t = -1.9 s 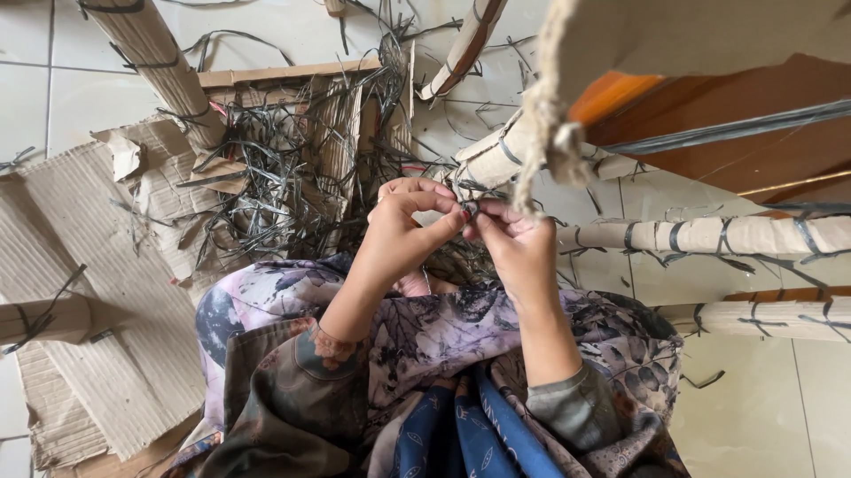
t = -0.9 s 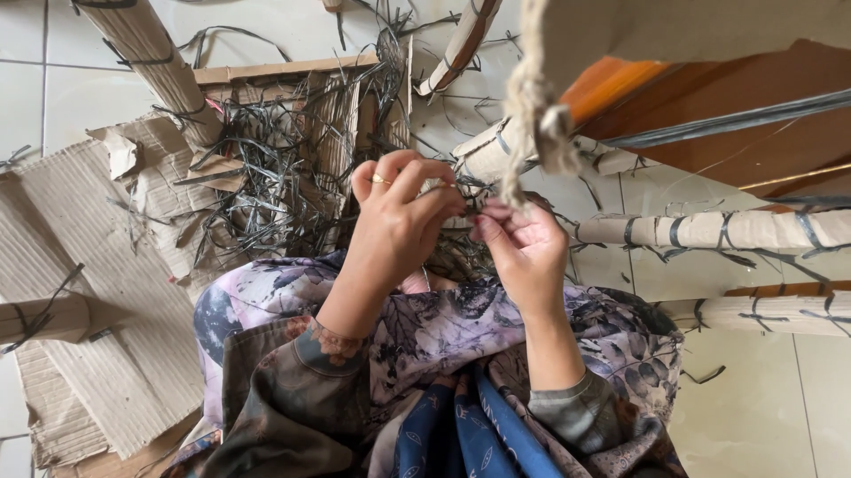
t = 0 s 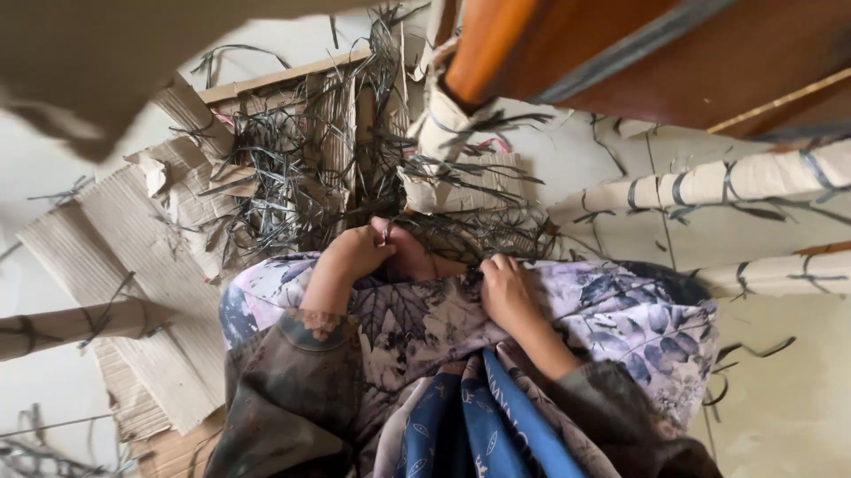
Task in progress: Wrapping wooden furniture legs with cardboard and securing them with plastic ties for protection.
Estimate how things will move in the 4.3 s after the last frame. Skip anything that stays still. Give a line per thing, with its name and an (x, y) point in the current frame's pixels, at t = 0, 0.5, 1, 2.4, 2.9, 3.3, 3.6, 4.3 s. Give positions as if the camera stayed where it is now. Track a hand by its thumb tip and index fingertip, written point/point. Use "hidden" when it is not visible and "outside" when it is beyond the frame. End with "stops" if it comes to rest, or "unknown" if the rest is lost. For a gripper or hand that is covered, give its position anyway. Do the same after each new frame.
dark gray plastic tie: hidden hidden hidden (396, 214) (413, 217) (452, 223) (456, 196) (441, 184)
left hand: (393, 252)/(380, 249) (420, 254)/(424, 252) (472, 298)/(464, 302) (466, 285)/(453, 282) (461, 274)/(453, 275) (405, 215)/(379, 200) (404, 199)/(393, 170) (417, 166)/(399, 152)
right hand: (487, 278)/(484, 272) (490, 257)/(497, 228) (484, 256)/(489, 240) (428, 238)/(407, 229) (448, 218)/(442, 207) (497, 229)/(519, 201) (482, 208)/(489, 209) (445, 182)/(456, 188)

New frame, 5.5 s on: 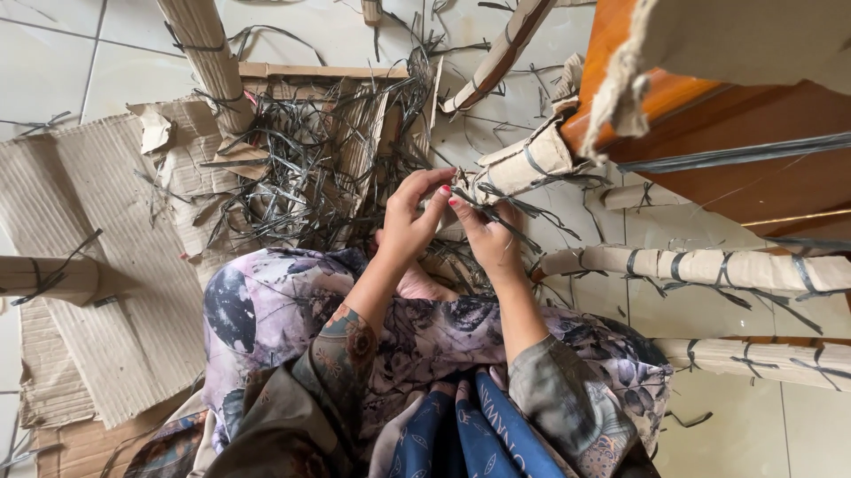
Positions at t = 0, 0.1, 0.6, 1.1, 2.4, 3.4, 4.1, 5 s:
dark gray plastic tie: (468, 200) (469, 199) (472, 198) (472, 198) (478, 210) (476, 215) (472, 211) (460, 224)
left hand: (447, 188)/(453, 173) (447, 193)/(455, 178) (466, 203)/(467, 171) (462, 200)/(464, 181) (460, 238)/(461, 236) (475, 229)/(473, 237) (468, 209)/(468, 188) (442, 214)/(454, 220)
right hand: (447, 198)/(467, 195) (449, 197)/(464, 191) (457, 200)/(460, 198) (455, 205)/(462, 192) (466, 211)/(483, 227) (482, 235)/(473, 224) (475, 229)/(467, 229) (466, 236)/(465, 229)

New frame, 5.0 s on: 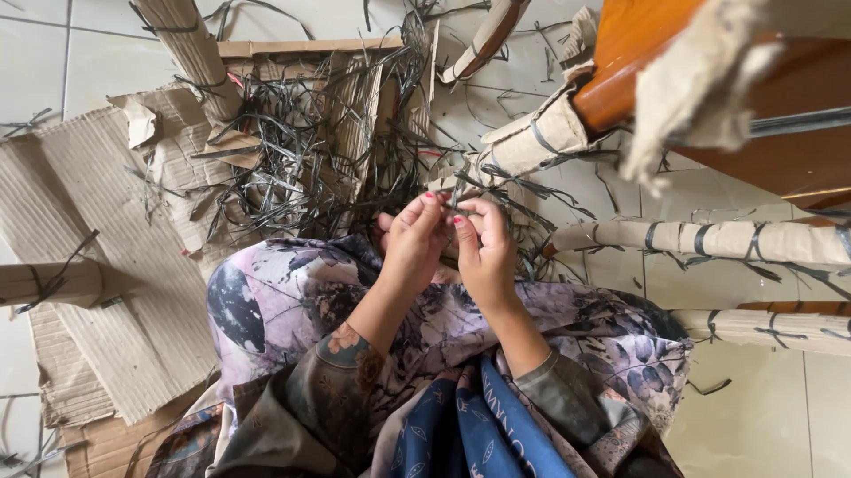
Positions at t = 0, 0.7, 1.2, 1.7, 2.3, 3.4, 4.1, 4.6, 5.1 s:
dark gray plastic tie: (453, 200) (467, 188) (469, 201) (471, 212) (467, 204) (464, 200) (467, 198) (493, 192) (493, 192)
left hand: (433, 190)/(447, 196) (442, 172)/(446, 184) (461, 204)/(462, 208) (462, 210)/(462, 205) (460, 220)/(461, 209) (461, 216)/(459, 208) (439, 177)/(439, 171) (424, 230)/(424, 218) (397, 190)/(388, 152)
right hand: (459, 215)/(458, 207) (477, 212)/(474, 229) (461, 225)/(461, 231) (465, 216)/(459, 218) (457, 204)/(462, 202) (465, 210)/(459, 219) (491, 212)/(491, 217) (483, 288)/(482, 281) (474, 268)/(468, 266)

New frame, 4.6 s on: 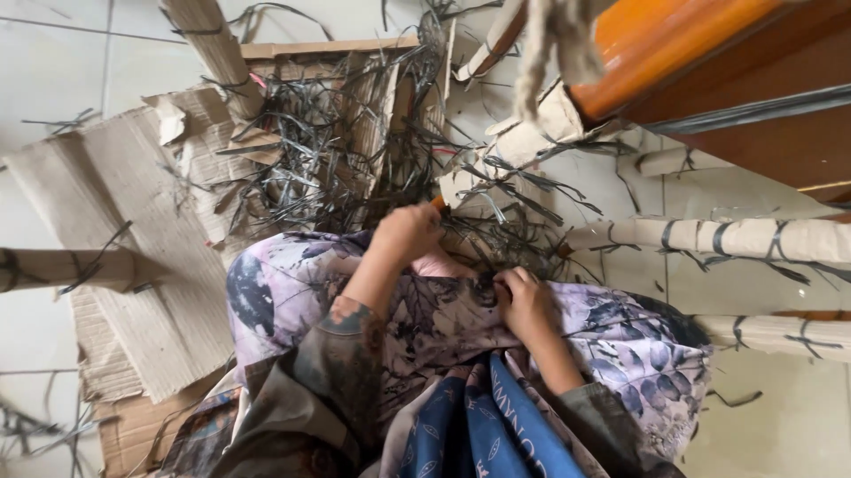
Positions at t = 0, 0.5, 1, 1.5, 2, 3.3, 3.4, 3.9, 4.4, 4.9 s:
thin gray plastic strand: hidden hidden hidden (357, 189) (338, 173) hidden hidden hidden hidden hidden
left hand: (438, 232)/(438, 220) (408, 192)/(398, 154) (316, 181)/(346, 169) (365, 198)/(364, 190) (315, 139)/(324, 143) (341, 179)/(334, 154) (353, 184)/(342, 165) (363, 190)/(344, 179) (378, 209)/(368, 179) (394, 217)/(391, 215)
right hand: (497, 290)/(497, 283) (488, 269)/(483, 268) (480, 264)/(472, 262) (475, 262)/(468, 259) stops

